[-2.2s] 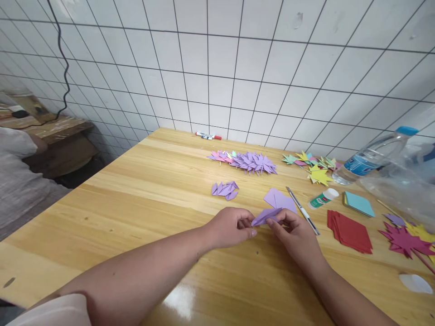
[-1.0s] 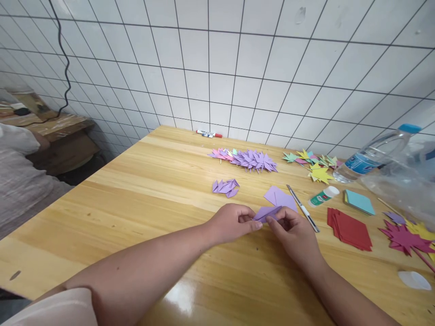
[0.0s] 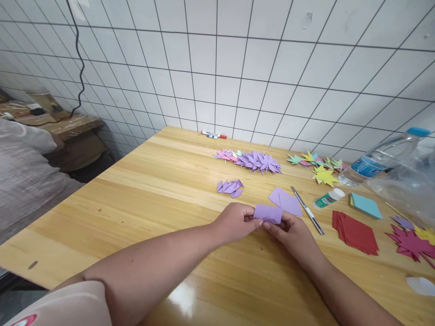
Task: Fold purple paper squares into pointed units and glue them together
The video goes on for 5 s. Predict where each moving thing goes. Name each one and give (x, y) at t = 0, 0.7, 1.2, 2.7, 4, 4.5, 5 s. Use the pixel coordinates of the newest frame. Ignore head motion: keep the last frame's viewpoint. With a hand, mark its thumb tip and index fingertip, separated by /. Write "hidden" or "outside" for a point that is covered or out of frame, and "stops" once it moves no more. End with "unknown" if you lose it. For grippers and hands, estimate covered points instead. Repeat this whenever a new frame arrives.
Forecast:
folded purple paper: (268, 214) (265, 215) (271, 213) (274, 214) (269, 227) stops
left hand: (263, 222)/(262, 226) (257, 218)/(252, 223) (258, 217)/(256, 222) stops
right hand: (263, 224)/(261, 218) (269, 218)/(269, 230) (269, 217)/(270, 221) (270, 217)/(271, 222) (270, 222)/(263, 219) (276, 224)/(263, 221) (267, 222)/(262, 220)

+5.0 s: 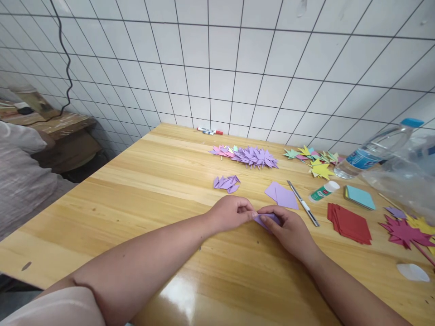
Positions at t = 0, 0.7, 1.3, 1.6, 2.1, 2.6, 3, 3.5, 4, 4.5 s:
left hand: (255, 214)/(254, 216) (257, 214)/(251, 222) (257, 216)/(255, 218) (256, 217)/(254, 218) (250, 219)/(251, 221) (254, 219)/(253, 221) (255, 213)/(253, 217) (255, 205)/(254, 214) (254, 207)/(252, 212) (258, 225)/(254, 222)
right hand: (263, 216)/(258, 214) (265, 215)/(259, 213) (265, 216)/(260, 214) (260, 218)/(258, 219) (262, 218)/(255, 221) (264, 216)/(255, 217) (267, 212)/(262, 215) (273, 206)/(269, 210) (268, 211)/(264, 214) (263, 221)/(262, 202)

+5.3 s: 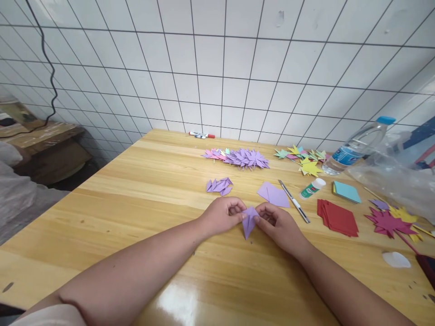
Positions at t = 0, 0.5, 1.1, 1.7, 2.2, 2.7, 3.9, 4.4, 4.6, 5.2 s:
folded purple paper: (249, 221) (249, 226) (249, 227) (248, 226) (248, 229) (248, 227) (249, 209) (243, 201) (245, 201) (248, 210)
left hand: (247, 215)/(247, 214) (245, 217)/(245, 215) (247, 219)/(245, 216) (248, 215)/(245, 220) (248, 217)/(245, 221) (247, 216)/(246, 220) (245, 206)/(243, 209) (242, 198)/(239, 202) (243, 199)/(239, 203) (245, 209)/(244, 210)
right hand: (254, 218)/(254, 219) (255, 218)/(254, 218) (256, 216)/(255, 218) (257, 217)/(251, 212) (252, 217)/(251, 222) (253, 217)/(250, 219) (252, 217)/(260, 229) (258, 209)/(254, 218) (260, 207)/(255, 217) (256, 213)/(253, 213)

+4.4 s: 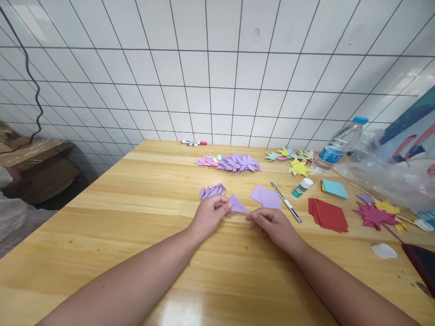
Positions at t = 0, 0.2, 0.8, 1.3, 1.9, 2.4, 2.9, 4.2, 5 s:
folded purple paper: (237, 206) (238, 205) (242, 214) (245, 219) (241, 218) (245, 219) (245, 218) (243, 222) (244, 222)
left hand: (235, 203)/(233, 207) (236, 204)/(233, 209) (240, 214)/(238, 215) (240, 220)/(243, 211) (238, 207)/(240, 219) (240, 213)/(240, 218) (241, 213)/(242, 219) (241, 218)/(240, 220) (237, 221)/(241, 216)
right hand: (252, 213)/(249, 222) (254, 210)/(250, 221) (250, 217)/(247, 218) (249, 219)/(246, 220) (248, 223)/(248, 228) (250, 219)/(247, 225) (252, 217)/(253, 229) (250, 221)/(253, 233) (251, 215)/(252, 227)

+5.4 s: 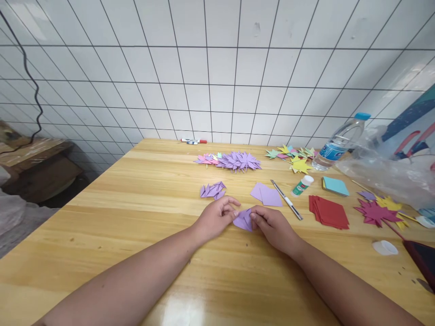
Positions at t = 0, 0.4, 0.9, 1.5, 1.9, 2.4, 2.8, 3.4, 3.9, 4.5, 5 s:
folded purple paper: (243, 220) (242, 217) (245, 216) (242, 221) (244, 226) (247, 229) (243, 229) (243, 229) (241, 228) (244, 231) (242, 225)
left hand: (241, 212)/(241, 208) (240, 212)/(239, 218) (242, 215)/(241, 219) (240, 217)/(237, 220) (244, 220)/(242, 222) (243, 223)/(242, 227) (243, 222)/(242, 227) (244, 220)/(242, 225) (242, 219)/(241, 225) (242, 222)/(241, 227) (241, 219)/(240, 223)
right hand: (252, 214)/(254, 228) (249, 224)/(243, 210) (256, 218)/(247, 199) (250, 217)/(242, 218) (246, 221)/(248, 226) (249, 216)/(249, 221) (251, 222)/(245, 220) (253, 223)/(244, 226) (245, 221)/(243, 223) (247, 222)/(248, 229) (246, 220)/(245, 225)

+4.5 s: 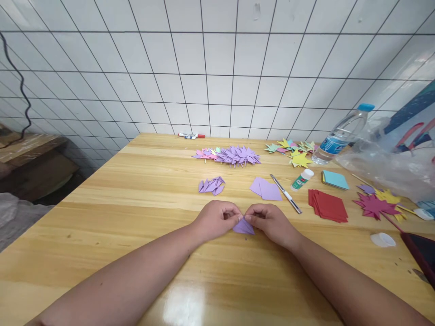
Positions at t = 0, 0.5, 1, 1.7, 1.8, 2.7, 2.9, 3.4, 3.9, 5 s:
folded purple paper: (243, 225) (241, 220) (242, 205) (249, 212) (250, 213) (244, 205) (245, 204) (245, 205) (248, 207) (246, 216)
left hand: (241, 217)/(240, 222) (240, 214)/(239, 217) (239, 204)/(237, 208) (245, 216)/(244, 219) (245, 217)/(244, 220) (245, 213)/(240, 217) (246, 214)/(242, 220) (243, 212)/(240, 218) (244, 214)/(241, 219) (240, 215)/(240, 218)
right hand: (246, 216)/(247, 224) (245, 215)/(244, 220) (259, 212)/(254, 198) (246, 215)/(249, 188) (246, 216)/(247, 189) (249, 214)/(247, 215) (247, 211)/(248, 213) (247, 210)/(251, 197) (245, 213)/(253, 220) (252, 219)/(248, 219)

